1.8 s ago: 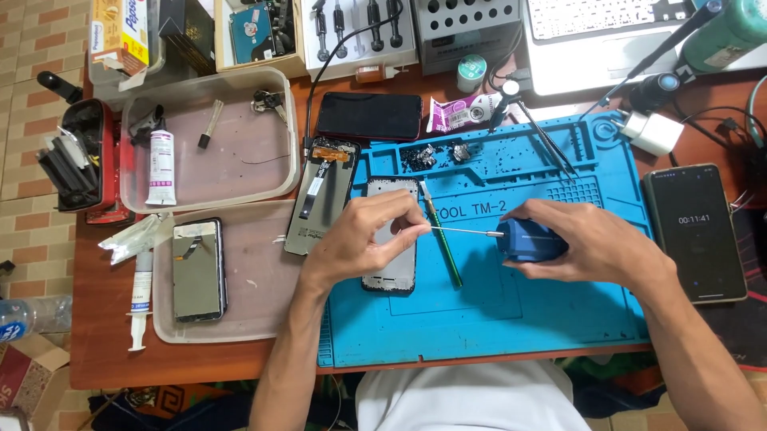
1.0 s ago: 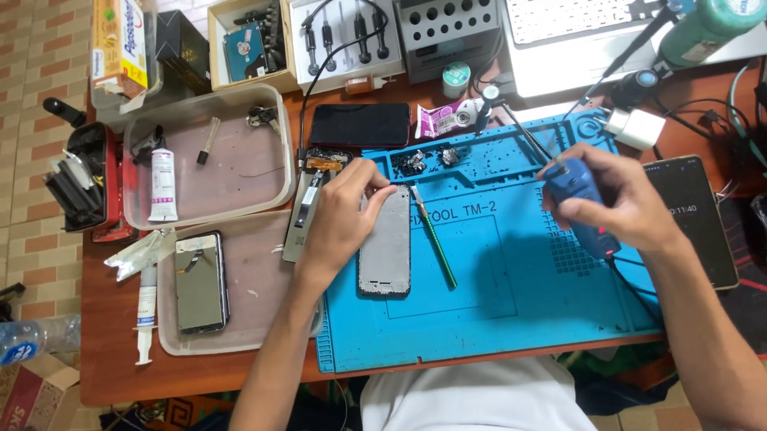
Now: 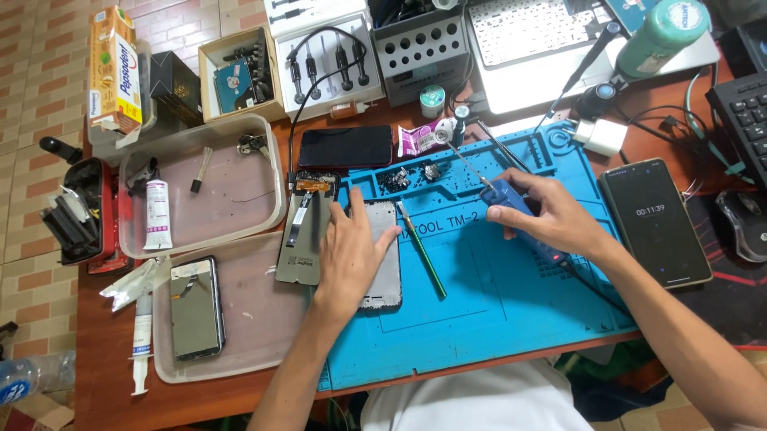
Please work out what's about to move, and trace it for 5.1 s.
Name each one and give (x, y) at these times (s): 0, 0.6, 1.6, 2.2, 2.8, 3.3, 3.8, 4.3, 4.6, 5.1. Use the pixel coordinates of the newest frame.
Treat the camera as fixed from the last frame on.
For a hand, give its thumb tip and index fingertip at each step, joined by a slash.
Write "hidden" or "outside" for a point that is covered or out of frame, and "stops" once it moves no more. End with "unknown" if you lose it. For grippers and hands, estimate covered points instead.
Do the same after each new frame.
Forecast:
blue electric glue remover tool: (523, 220) (510, 217) (490, 238) (487, 241) (498, 235) (502, 239) (500, 247) (497, 258) (493, 266) (506, 220)
left hand: (396, 229)/(357, 191) (386, 221)/(389, 189) (334, 197)/(389, 194) (335, 198)/(392, 195) (324, 190)/(388, 190) (375, 209)/(358, 195) (378, 208)/(389, 200) (373, 203)/(386, 197) (368, 202)/(368, 193) (356, 194)/(379, 185)
right hand: (489, 214)/(483, 197) (489, 226)/(476, 202) (470, 257)/(470, 226) (466, 259)/(469, 232) (481, 260)/(470, 215) (489, 266)/(474, 224) (490, 277)/(471, 233) (482, 285)/(461, 245) (482, 292)/(457, 258) (490, 246)/(488, 194)

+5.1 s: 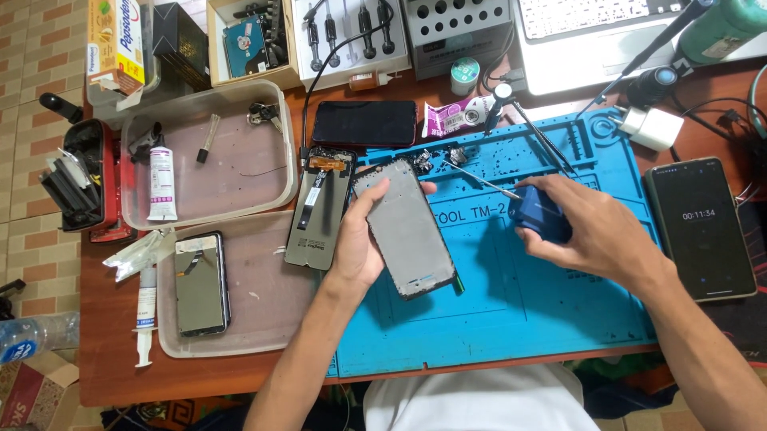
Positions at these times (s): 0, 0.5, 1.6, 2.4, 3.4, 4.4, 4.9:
blue electric glue remover tool: (543, 217) (532, 226) (540, 226) (533, 235) stops
gray phone frame with black edges: (404, 229) (402, 254) (402, 260) (413, 265) (417, 266) stops
left hand: (383, 179)/(407, 170) (374, 178)/(424, 184) (376, 177)/(438, 194) (392, 203)/(427, 196) (415, 212)/(426, 206) (413, 208)/(425, 207) (418, 212)/(425, 208)
right hand: (522, 244)/(524, 187) (514, 251)/(508, 200) (520, 250)/(515, 198) (515, 260)/(508, 215) stops

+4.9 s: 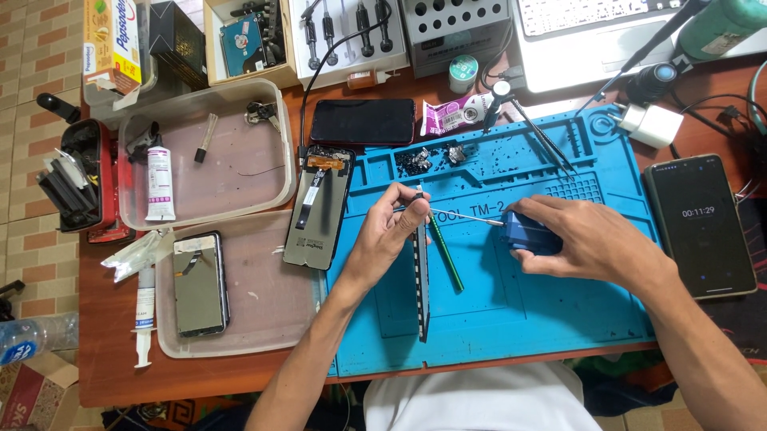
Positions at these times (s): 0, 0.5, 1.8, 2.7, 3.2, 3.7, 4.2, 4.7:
blue electric glue remover tool: (533, 235) (532, 235) (552, 191) (563, 208) stops
gray phone frame with black edges: (421, 266) (421, 265) (404, 243) (401, 246) (406, 244) (397, 239) stops
green-handled precision knife: (443, 248) (443, 248) (443, 248) (436, 231) (472, 213) (468, 253) (467, 254) (474, 254)
left hand: (418, 210)/(425, 206) (419, 209)/(426, 207) (351, 181)/(403, 180) (345, 187)/(398, 179) (366, 188)/(392, 174) (373, 195)/(371, 172) (391, 216)/(378, 169) (392, 220)/(378, 171)
right hand: (516, 261)/(511, 212) (513, 262)/(511, 214) (526, 206)/(544, 154) (445, 242)/(458, 236) (471, 195)/(442, 192) (447, 238)/(434, 228) (437, 236)/(437, 233) (444, 234)/(444, 233)

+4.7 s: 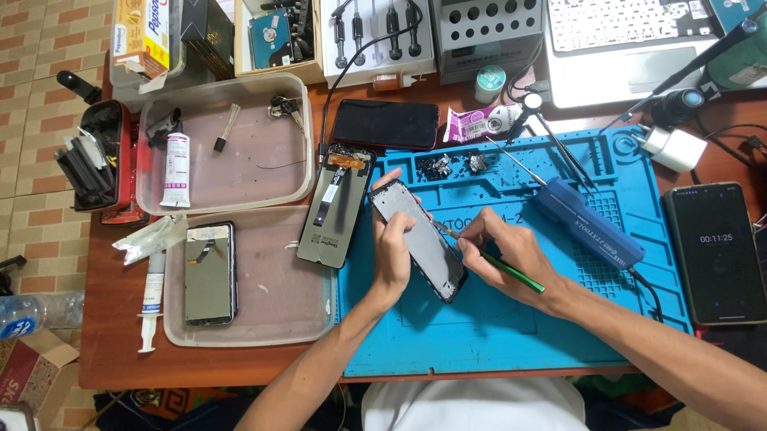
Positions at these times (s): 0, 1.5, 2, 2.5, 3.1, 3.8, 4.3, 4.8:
green-handled precision knife: (497, 263) (522, 258) (501, 255) (490, 265) (490, 270) (477, 275) (478, 270) (482, 275)
right hand: (462, 240)/(462, 239) (470, 241)/(471, 231) (454, 237)/(457, 231) (449, 243)/(456, 242) (451, 245)/(451, 242) (441, 251)/(448, 252) (443, 244)/(444, 242) (442, 255)/(451, 251)

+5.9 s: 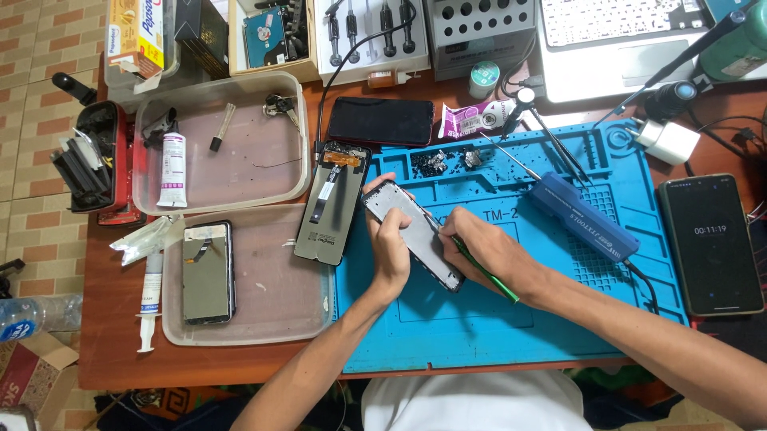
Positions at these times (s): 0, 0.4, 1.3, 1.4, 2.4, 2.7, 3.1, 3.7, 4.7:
green-handled precision knife: (478, 266) (478, 265) (491, 258) (491, 258) (490, 260) (487, 257) (482, 255) (492, 252) (484, 259)
left hand: (404, 220)/(392, 178) (404, 220)/(393, 177) (410, 222)/(404, 176) (411, 222)/(403, 176) (410, 225)/(403, 179) (412, 224)/(406, 178) (412, 222)/(404, 176) (413, 211)/(411, 172) (411, 208)/(411, 174)
right hand: (441, 243)/(448, 243) (440, 239)/(447, 243) (446, 233)/(448, 232) (446, 233)/(449, 232) (445, 231)/(451, 233) (443, 233)/(447, 230) (453, 228)/(459, 227) (456, 231)/(460, 226) (448, 237)/(453, 237)

